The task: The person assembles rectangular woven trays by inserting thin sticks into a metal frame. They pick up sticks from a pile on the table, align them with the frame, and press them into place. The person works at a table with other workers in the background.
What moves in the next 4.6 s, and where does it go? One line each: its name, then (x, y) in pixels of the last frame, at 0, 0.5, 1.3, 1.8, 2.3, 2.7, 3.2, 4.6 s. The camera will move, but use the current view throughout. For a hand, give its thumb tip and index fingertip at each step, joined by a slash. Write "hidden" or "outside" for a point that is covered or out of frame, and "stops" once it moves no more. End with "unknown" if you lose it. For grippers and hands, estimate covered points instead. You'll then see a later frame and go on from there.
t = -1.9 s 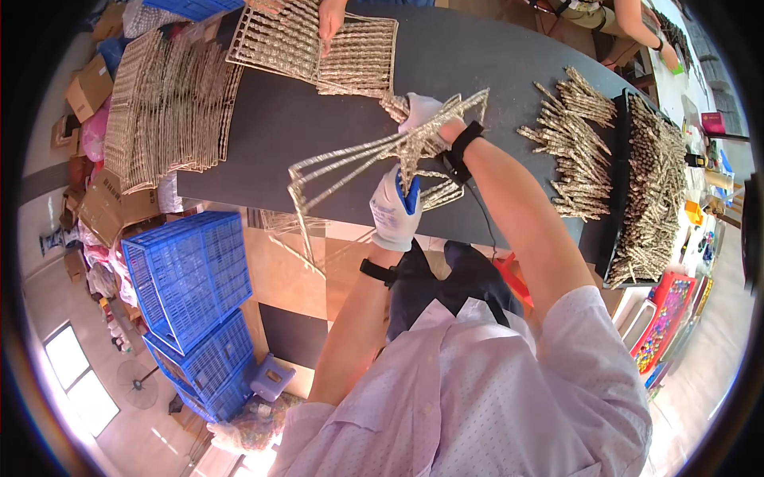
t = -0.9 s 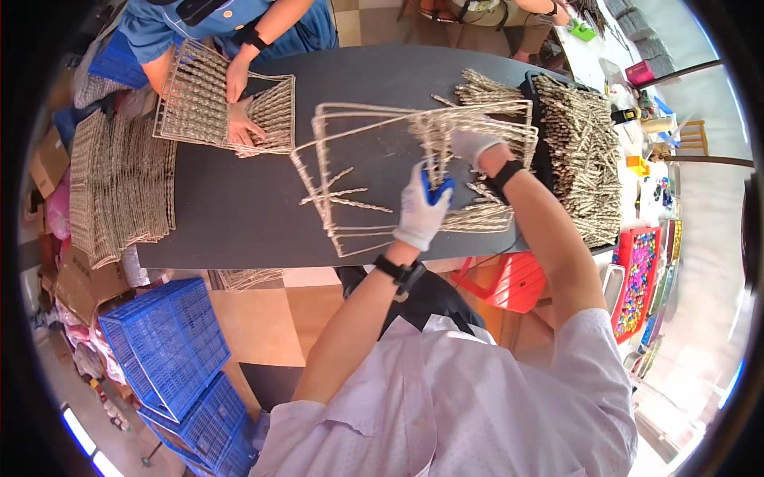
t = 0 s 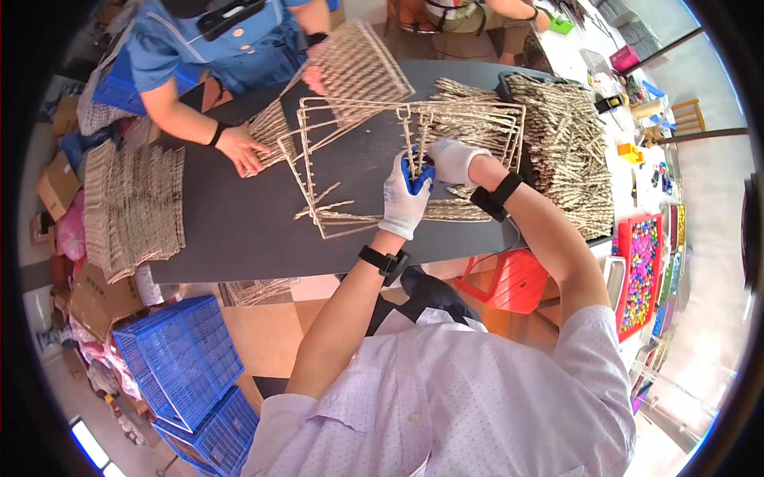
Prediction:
bunch of empty rectangular metal frames: (408, 161) (311, 186) (289, 185) (275, 192) (272, 206) (279, 202) (275, 213) (253, 232)
few thin twisted sticks: (326, 206) hidden hidden hidden hidden (312, 207) (309, 208) (294, 247)
left hand: (425, 178)/(412, 151) (335, 201)/(309, 180) (314, 206)/(291, 183) (293, 186)/(277, 181) (295, 206)/(269, 201) (294, 214)/(282, 196) (288, 222)/(278, 204) (258, 224)/(249, 217)
right hand: (431, 167)/(427, 159) (342, 179)/(342, 175) (323, 249)/(315, 234) (332, 230)/(326, 210) (327, 249)/(317, 233) (312, 262)/(309, 248) (316, 258)/(312, 251) (303, 250)/(288, 235)

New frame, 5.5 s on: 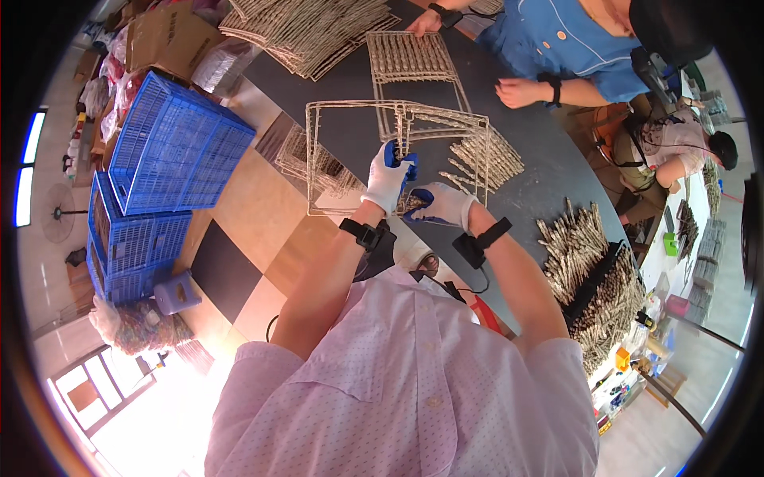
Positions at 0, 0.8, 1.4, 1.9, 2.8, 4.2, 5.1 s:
bunch of empty rectangular metal frames: (399, 155) (376, 147) (337, 154) (347, 151) (387, 158) (392, 132) (413, 151)
few thin twisted sticks: (413, 205) (404, 195) (492, 189) (487, 210) hidden hidden (506, 138)
left hand: (408, 161)/(405, 144) (388, 158)/(382, 136) (344, 163)/(341, 147) (354, 167)/(346, 147) (394, 173)/(391, 150) (404, 140)/(396, 118) (427, 161)/(421, 138)
right hand: (410, 219)/(408, 199) (408, 200)/(404, 182) (485, 193)/(490, 177) (459, 205)/(467, 196) (510, 221)/(516, 211) (416, 202)/(419, 180) (465, 149)/(482, 110)

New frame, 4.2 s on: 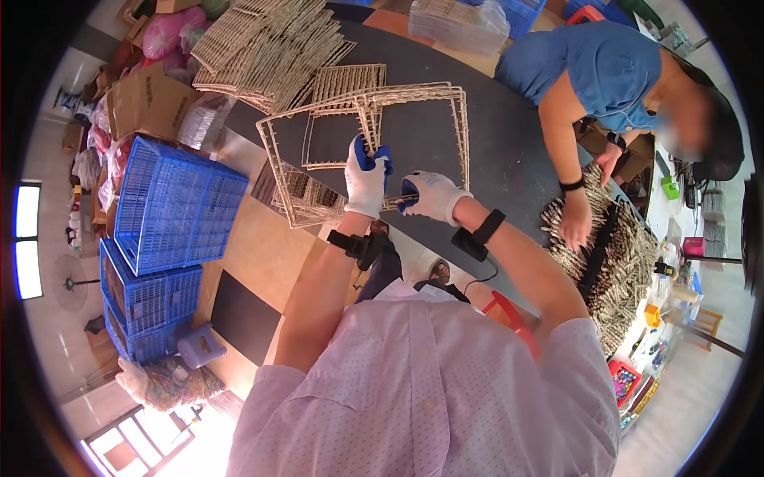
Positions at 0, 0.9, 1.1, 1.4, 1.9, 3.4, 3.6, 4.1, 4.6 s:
bunch of empty rectangular metal frames: (368, 148) (390, 162) (405, 162) (395, 157) (374, 155) (381, 158) (392, 165) (400, 164) (333, 176)
few thin twisted sticks: hidden (472, 126) (469, 123) (447, 123) (508, 101) (461, 134) (474, 172) (483, 175) (561, 204)
left hand: (380, 153)/(368, 135) (406, 167)/(396, 148) (417, 170)/(406, 147) (408, 171)/(400, 143) (376, 172)/(375, 147) (386, 183)/(394, 151) (389, 189)/(405, 159) (401, 184)/(419, 158) (338, 197)/(345, 170)
right hand: (405, 208)/(404, 187) (437, 147)/(443, 107) (442, 128)/(444, 106) (443, 135)/(446, 118) (523, 60)/(510, 58) (460, 148)/(453, 132) (465, 182)/(449, 176) (480, 187)/(471, 170) (546, 218)/(548, 204)

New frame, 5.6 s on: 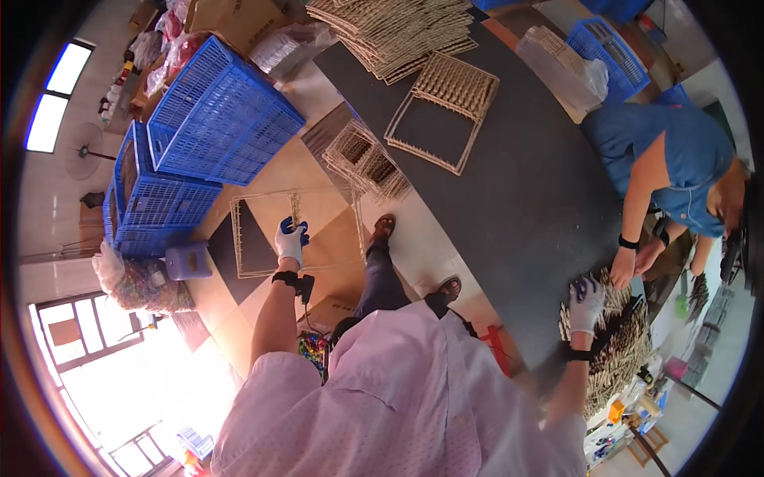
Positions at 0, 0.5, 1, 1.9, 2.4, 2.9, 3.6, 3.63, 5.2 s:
bunch of empty rectangular metal frames: (296, 229) (355, 185) (367, 161) (375, 166) (354, 158) stops
metal frame half filled with sticks: (444, 110) (444, 110) (444, 110) (444, 110) (444, 110) (452, 128) (465, 176) (464, 176) (470, 207)
left hand: (305, 222)/(297, 216) (365, 179)/(360, 172) (385, 162)/(379, 154) (379, 189)/(372, 189) (416, 173)/(413, 154) (462, 191)/(475, 177) (448, 190)/(445, 168) (461, 183)/(451, 160) (480, 201)/(475, 179)
right hand: (572, 290)/(582, 277) (485, 261)/(497, 251) (499, 276)/(512, 259) (505, 279)/(516, 263) (480, 263)/(497, 252) (485, 252)/(496, 248) (517, 212)/(529, 220) (514, 212)/(530, 219) (525, 233)/(525, 237)

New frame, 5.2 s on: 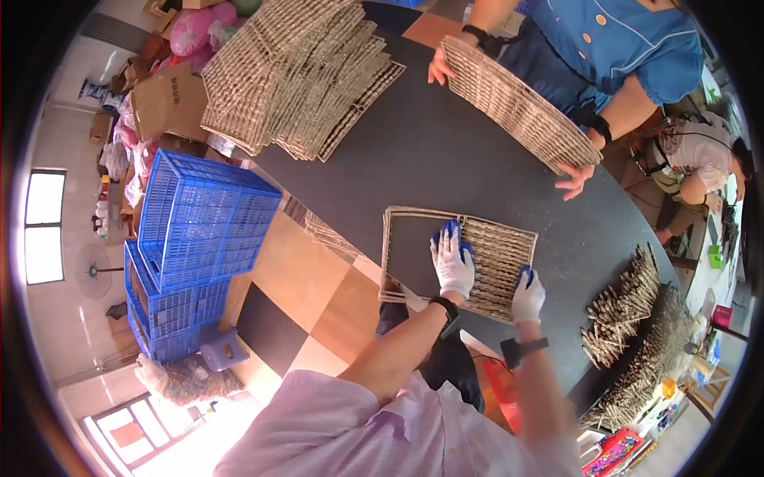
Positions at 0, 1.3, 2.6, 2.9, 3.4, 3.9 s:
left hand: (467, 248)/(455, 226) (456, 238)/(446, 220) (476, 252)/(452, 245) (473, 252)/(453, 243) (479, 254)/(453, 252) (478, 256)/(455, 245)
right hand: (526, 266)/(529, 266) (519, 238)/(524, 239) (480, 266)/(488, 239) (478, 263)/(489, 239) (475, 279)/(490, 255) (475, 279)/(490, 254)

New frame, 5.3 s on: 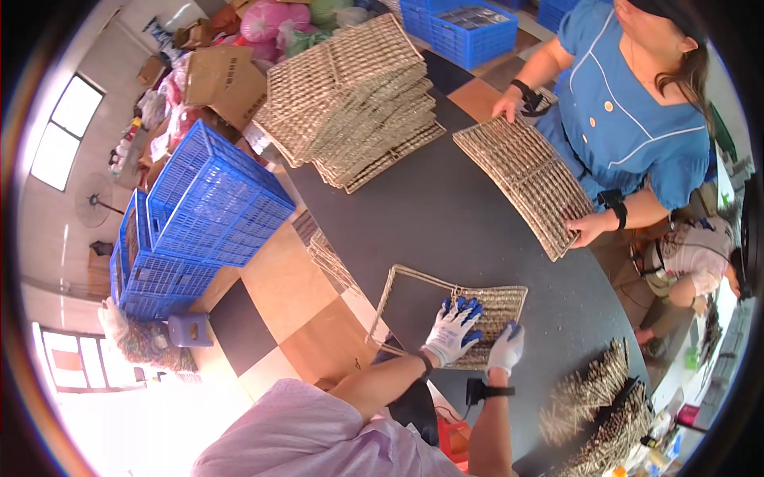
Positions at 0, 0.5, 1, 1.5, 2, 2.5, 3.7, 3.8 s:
left hand: (477, 335)/(477, 308) (479, 331)/(476, 307) (481, 329)/(478, 309) (483, 330)/(483, 306) (470, 327)/(452, 305) (473, 320)/(468, 316) (454, 317)/(451, 304) (454, 318)/(452, 305)
right hand: (509, 327)/(515, 328) (511, 342)/(515, 340) (501, 359)/(502, 359) (521, 340)/(530, 334) (484, 336)/(492, 317) (487, 333)/(496, 315) (452, 356)/(469, 311) (453, 355)/(470, 309)

